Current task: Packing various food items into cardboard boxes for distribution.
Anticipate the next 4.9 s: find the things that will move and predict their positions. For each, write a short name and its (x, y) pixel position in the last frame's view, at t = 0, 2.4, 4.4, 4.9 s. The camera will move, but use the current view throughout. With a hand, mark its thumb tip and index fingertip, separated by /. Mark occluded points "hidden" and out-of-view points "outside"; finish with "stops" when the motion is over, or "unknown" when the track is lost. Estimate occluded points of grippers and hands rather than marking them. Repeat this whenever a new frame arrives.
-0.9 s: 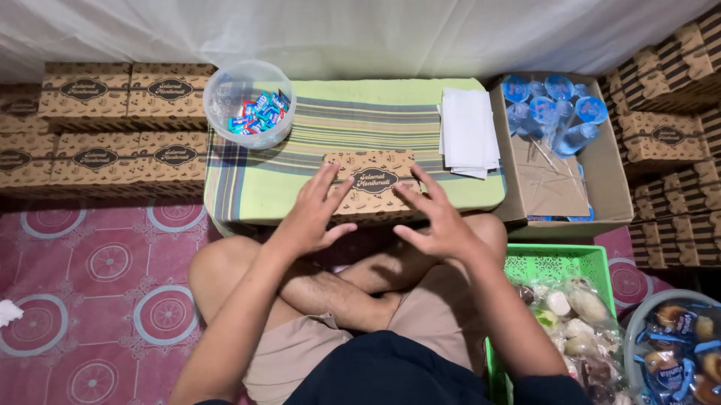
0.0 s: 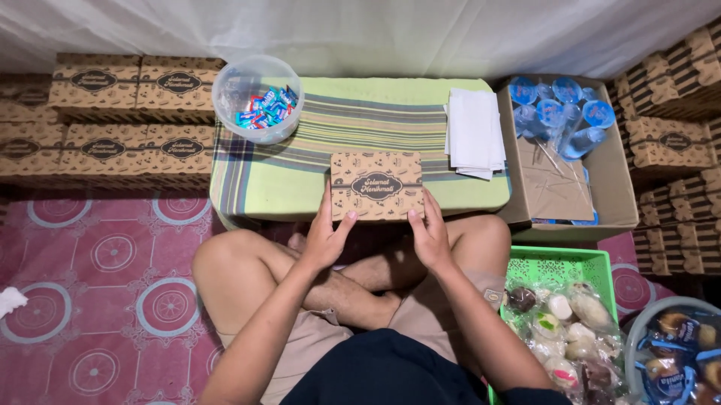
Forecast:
patterned brown snack box: (376, 187) (183, 153) stops
patterned brown snack box: (669, 145) hidden (670, 112) (384, 151)
left hand: (357, 212)/(330, 178) (142, 146)/(119, 146) (222, 210)/(207, 185) (267, 204)/(235, 174)
right hand: (409, 212)/(419, 189) (327, 291)/(325, 278) (629, 168)/(665, 157) (408, 215)/(420, 187)

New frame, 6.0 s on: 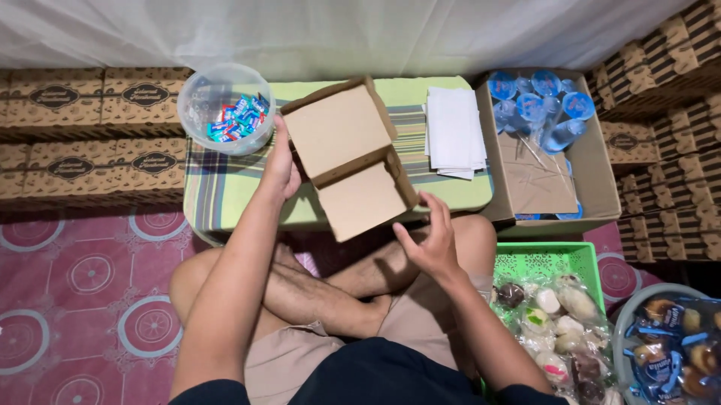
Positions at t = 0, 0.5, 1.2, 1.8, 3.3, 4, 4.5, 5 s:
white paper napkin: (455, 128) (455, 128) (456, 120) (462, 126) (373, 311) (376, 300) (369, 277) (368, 183)
left hand: (275, 114)/(296, 127) (315, 206)/(299, 193) (314, 267)/(308, 250) (321, 278)/(314, 256) (356, 325)/(349, 320) (352, 321)/(341, 296) (340, 288)/(330, 267) (347, 160)/(349, 148)
right hand: (396, 227)/(422, 192) (449, 171)/(455, 151) (465, 163)/(463, 154) (483, 140)/(494, 143) (420, 305)/(409, 298) (416, 299)/(412, 299) (412, 288)/(428, 275) (388, 220)/(406, 212)

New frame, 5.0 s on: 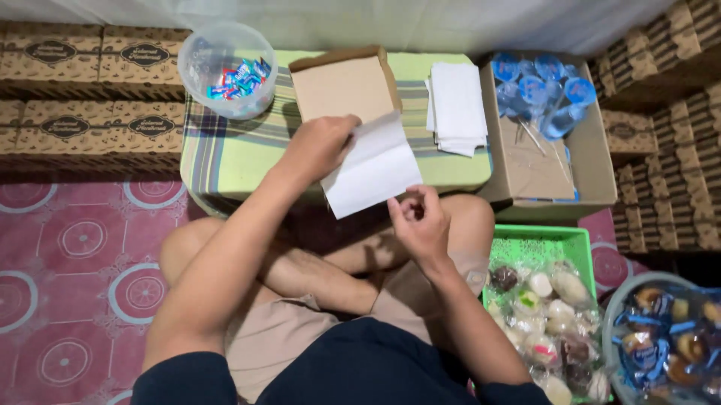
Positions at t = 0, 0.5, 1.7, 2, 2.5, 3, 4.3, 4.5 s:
left hand: (352, 140)/(354, 128) (346, 135)/(364, 117) (386, 115)/(392, 93) (379, 127)/(391, 79) (352, 133)/(369, 87) (332, 144)/(362, 96) (304, 165)/(287, 149) (305, 166)/(290, 151)
right hand: (390, 202)/(408, 195) (352, 194)/(366, 170) (341, 193)/(372, 180) (342, 192)/(373, 180) (340, 191)/(373, 182) (337, 201)/(363, 195) (551, 122)/(575, 92) (568, 113)/(582, 107)

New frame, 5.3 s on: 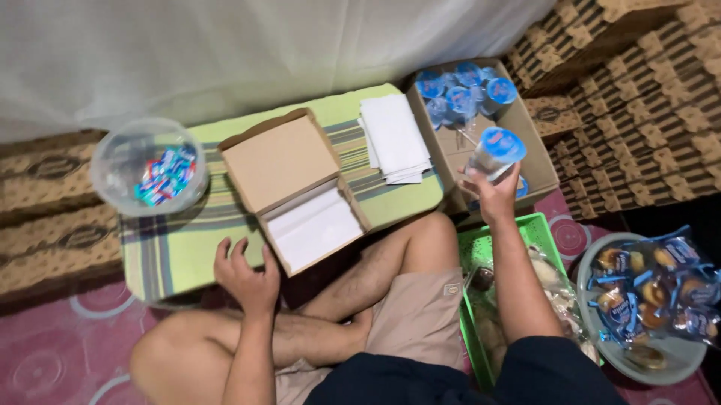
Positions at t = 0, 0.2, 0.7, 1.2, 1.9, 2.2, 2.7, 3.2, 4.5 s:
water cup with blue lid: (495, 155) (460, 179) (347, 232) (289, 241) (292, 227) stops
thin clear straw: hidden hidden hidden hidden hidden hidden (481, 133) (470, 129) (327, 198)
left hand: (267, 247)/(247, 241) (267, 249)/(247, 244) (291, 269)/(263, 248) (315, 269)/(264, 240) (272, 271)/(248, 227) (278, 263)/(255, 231) (279, 262)/(256, 235) (276, 261)/(254, 234) (309, 273)/(261, 239)
right hand: (467, 171)/(498, 148) (483, 182)/(447, 190) (341, 265)/(334, 214) (288, 245)/(294, 208) (502, 282)/(501, 272) (459, 263)/(467, 259) (518, 235)/(512, 228) (479, 147)/(479, 144) (360, 189)/(348, 192)

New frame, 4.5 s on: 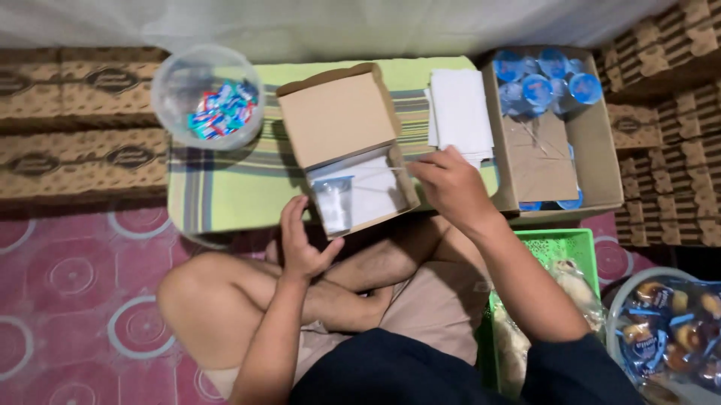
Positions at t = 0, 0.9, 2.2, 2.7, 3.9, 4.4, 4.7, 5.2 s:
patterned brown snack box: (347, 155) (364, 154) stops
Susu Vanila bun packet: hidden hidden (681, 375) (674, 370) (387, 300) (383, 308) stops
left hand: (347, 243)/(305, 198) (329, 252)/(303, 200) (354, 329)/(347, 324) (366, 324)/(360, 320) (356, 300)/(363, 287) (348, 312)/(354, 312) (346, 319)/(351, 325) (342, 314)/(353, 318)
right hand: (421, 167)/(408, 169) (428, 197)/(430, 188) (662, 384)/(674, 380) (670, 364)/(670, 368) (406, 299)/(407, 297) (418, 294)/(414, 295) (423, 298)/(427, 299) (429, 291)/(420, 289)

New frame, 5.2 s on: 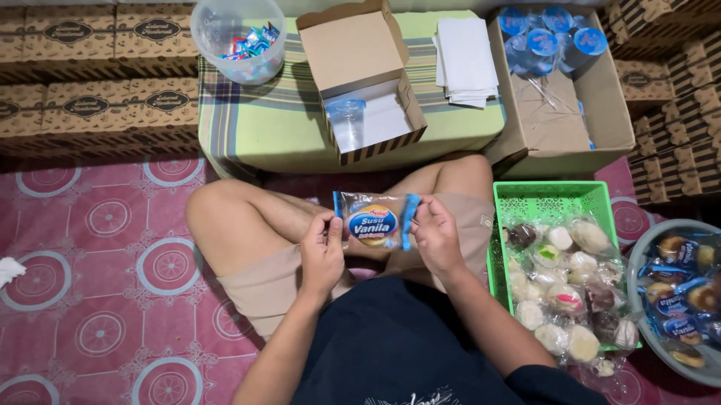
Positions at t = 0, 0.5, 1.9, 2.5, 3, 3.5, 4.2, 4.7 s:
Susu Vanila bun packet: (374, 222) (380, 229) (366, 236) (362, 232) (361, 229) (370, 215) (371, 217) (377, 226)
left hand: (339, 218)/(349, 225) (341, 222)/(344, 218) (323, 208)/(334, 218) (315, 209)/(331, 234) (311, 207)/(331, 227) (342, 234)/(333, 216) (347, 245)/(335, 223) (352, 254)/(346, 227)
right hand: (421, 204)/(412, 204) (419, 208)/(415, 209) (394, 235)/(392, 222) (395, 227)/(392, 212) (394, 232)/(389, 220) (406, 219)/(405, 209) (408, 221)/(413, 203) (410, 225)/(405, 215)

